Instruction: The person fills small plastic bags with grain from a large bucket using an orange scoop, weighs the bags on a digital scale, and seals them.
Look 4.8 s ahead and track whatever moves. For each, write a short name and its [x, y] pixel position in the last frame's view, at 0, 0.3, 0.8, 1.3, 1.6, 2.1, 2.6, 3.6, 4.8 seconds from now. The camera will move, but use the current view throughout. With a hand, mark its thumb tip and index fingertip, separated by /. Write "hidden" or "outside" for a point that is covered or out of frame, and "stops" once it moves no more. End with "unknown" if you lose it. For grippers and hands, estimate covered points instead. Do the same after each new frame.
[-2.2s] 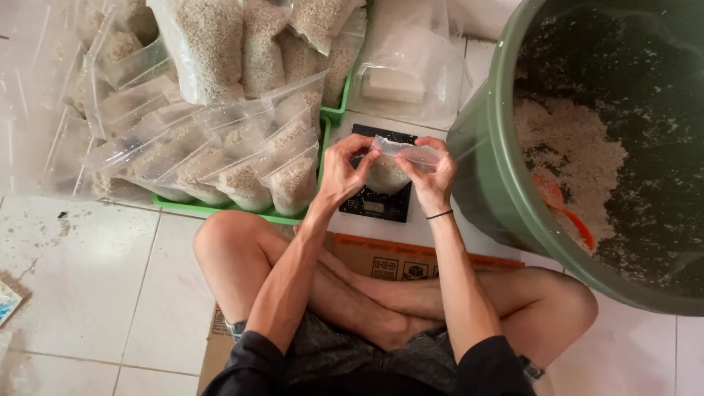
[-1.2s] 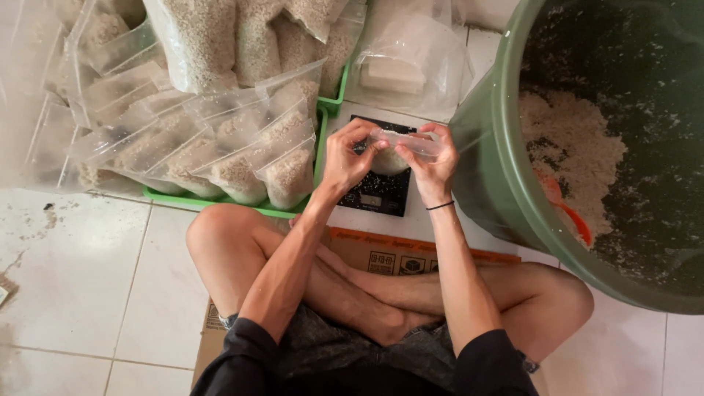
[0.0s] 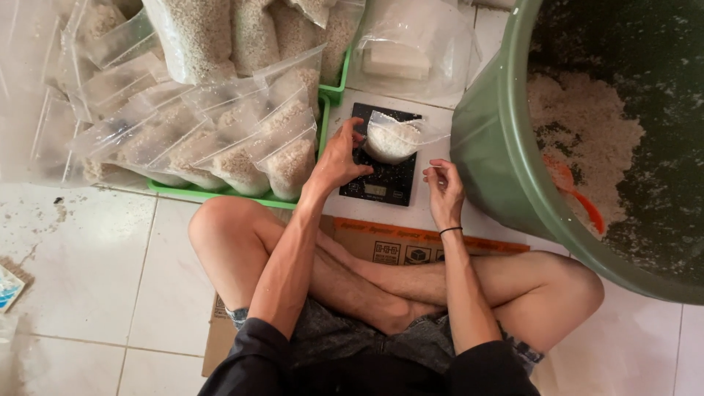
left hand: [371, 174]/[360, 122] [377, 174]/[362, 114] [386, 136]/[383, 125] [379, 128]/[375, 122] [382, 126]/[382, 124] [387, 131]/[385, 129] [387, 128]/[388, 128] [390, 128]/[388, 126] [389, 185]/[369, 114]
right hand: [431, 170]/[432, 163] [425, 170]/[428, 160] [381, 142]/[412, 98] [390, 134]/[414, 105] [390, 132]/[415, 100] [387, 135]/[411, 106] [394, 135]/[428, 123] [421, 136]/[446, 135] [429, 120]/[434, 118]

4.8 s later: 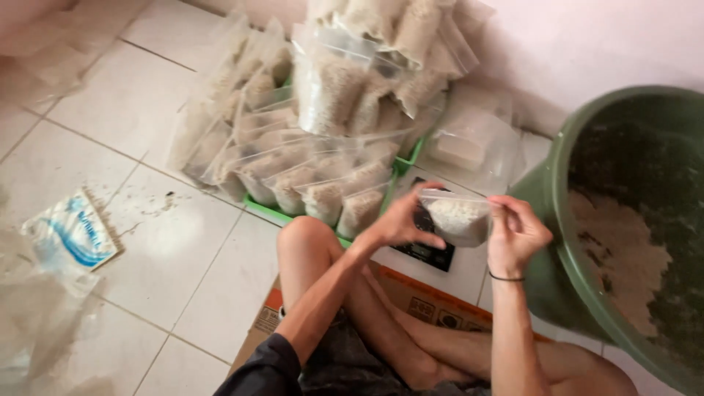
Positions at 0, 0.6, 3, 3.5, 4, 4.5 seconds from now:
small clear zip bag of grain: [458, 218] [310, 142] [314, 45] [320, 45] hidden hidden
left hand: [447, 243]/[441, 186] [324, 172]/[302, 126] [310, 41]/[306, 26] [316, 50]/[313, 26] [329, 8]/[340, 1] [440, 175]/[448, 166]
right hand: [489, 199]/[494, 199] [448, 222]/[449, 207] unknown

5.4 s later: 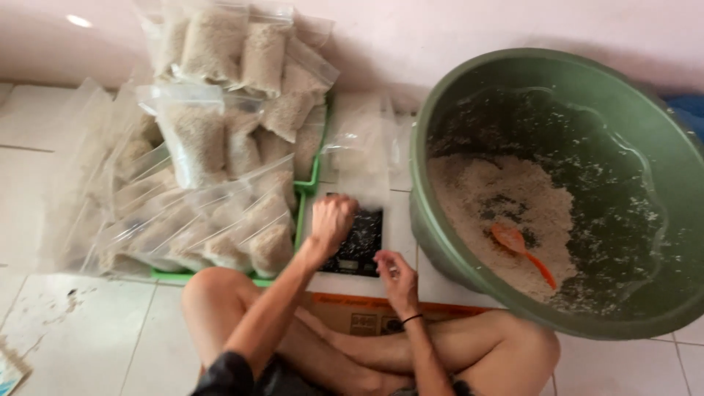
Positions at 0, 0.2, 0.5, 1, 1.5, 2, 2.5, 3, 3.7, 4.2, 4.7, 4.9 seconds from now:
small clear zip bag: [361, 181] [364, 222] [337, 236] [334, 246] [343, 265] [351, 261] [361, 248] [366, 255] [369, 248] [352, 289] [352, 257] [348, 259]
left hand: [351, 206]/[353, 213] [350, 253]/[351, 258] [350, 265]/[345, 263] [325, 257]/[324, 256] [342, 295]/[349, 232] [365, 291]/[351, 224] [336, 238]/[336, 227] [332, 236]/[337, 235] [346, 262]/[336, 215] [360, 312]/[368, 257] [370, 289]/[349, 220] [367, 281]/[352, 229]
right hand: [381, 261]/[377, 254] [368, 253]/[380, 240] [361, 252]/[364, 244] [364, 264]/[364, 258] [366, 265]/[357, 258] [374, 262]/[367, 249] [390, 265]/[382, 247] [403, 268]/[395, 253] [393, 240]/[379, 241] [339, 264]/[346, 275] [366, 254]/[357, 245] [373, 256]/[357, 244]

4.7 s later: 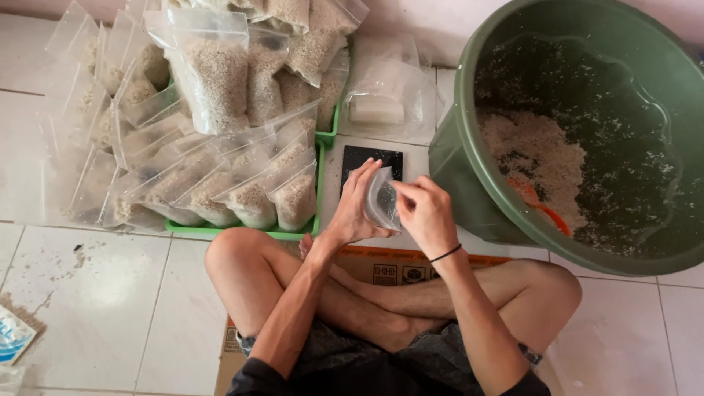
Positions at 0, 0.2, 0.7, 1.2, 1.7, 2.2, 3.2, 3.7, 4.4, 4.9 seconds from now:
small clear zip bag: [382, 200] [378, 202] [394, 192] [571, 112] [548, 116] [542, 121] [539, 128] [536, 134] [533, 138] [531, 144]
orange plastic scoop: [539, 204] [539, 204] [539, 204] [539, 204] [530, 194] [545, 195] [626, 132] [600, 129] [583, 134] [574, 141]
left hand: [396, 233]/[378, 163] [393, 226]/[381, 172] [406, 227]/[388, 149] [571, 166]/[578, 70] [563, 155]/[545, 80] [544, 160]/[535, 85] [541, 176]/[519, 100] [535, 172]/[518, 108] [537, 177]/[510, 119] [529, 182]/[502, 129]
right hand: [398, 195]/[390, 186] [406, 198]/[391, 186] [421, 177]/[412, 167] [569, 167]/[566, 164] [538, 211]/[553, 215] [567, 193]/[565, 194] [664, 149]/[644, 182] [627, 141]/[634, 170] [599, 150]/[618, 166] [586, 155]/[601, 168]

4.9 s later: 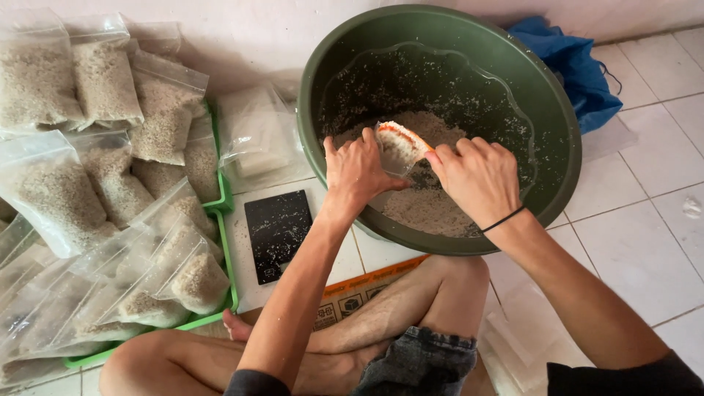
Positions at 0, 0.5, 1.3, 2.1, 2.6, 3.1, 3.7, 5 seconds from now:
orange plastic scoop: [417, 145] [418, 149] [454, 148] [446, 195] [456, 140] [433, 151] [428, 154] [468, 127]
right hand: [432, 153]/[450, 158] [437, 160]/[448, 159] [467, 139]/[461, 140] [465, 182]/[467, 198] [493, 146]/[481, 151] [462, 164]/[456, 162] [451, 168]/[454, 161] [485, 129]/[490, 132]

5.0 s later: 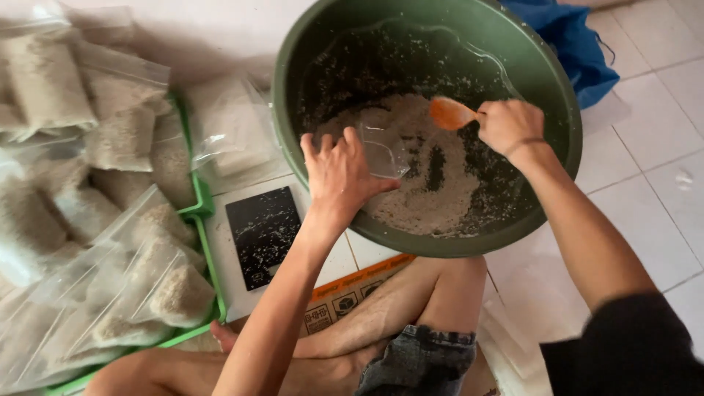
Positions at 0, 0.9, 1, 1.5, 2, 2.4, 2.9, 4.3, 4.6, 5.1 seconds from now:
small clear zip bag: [381, 154] [394, 160] [395, 157] [391, 150] stops
orange plastic scoop: [462, 114] [430, 167] [435, 178] [452, 155] [443, 137] [429, 145] [429, 146] [462, 137] [439, 108] [415, 139]
left hand: [401, 186]/[352, 147] [377, 195]/[370, 139] [379, 190]/[369, 135] [395, 179]/[365, 135] [396, 181]/[363, 140] [394, 176]/[362, 139] [393, 173]/[361, 141] [354, 173]/[356, 146] [354, 166]/[361, 140] [353, 171]/[362, 142]
right hand: [479, 116]/[485, 118] [438, 170]/[439, 170] [444, 173]/[444, 180] [485, 150]/[477, 158] [481, 144]/[464, 151] [463, 155]/[454, 154] [464, 154]/[455, 150] [485, 138]/[488, 138] [437, 97]/[451, 102] [427, 156]/[430, 154]

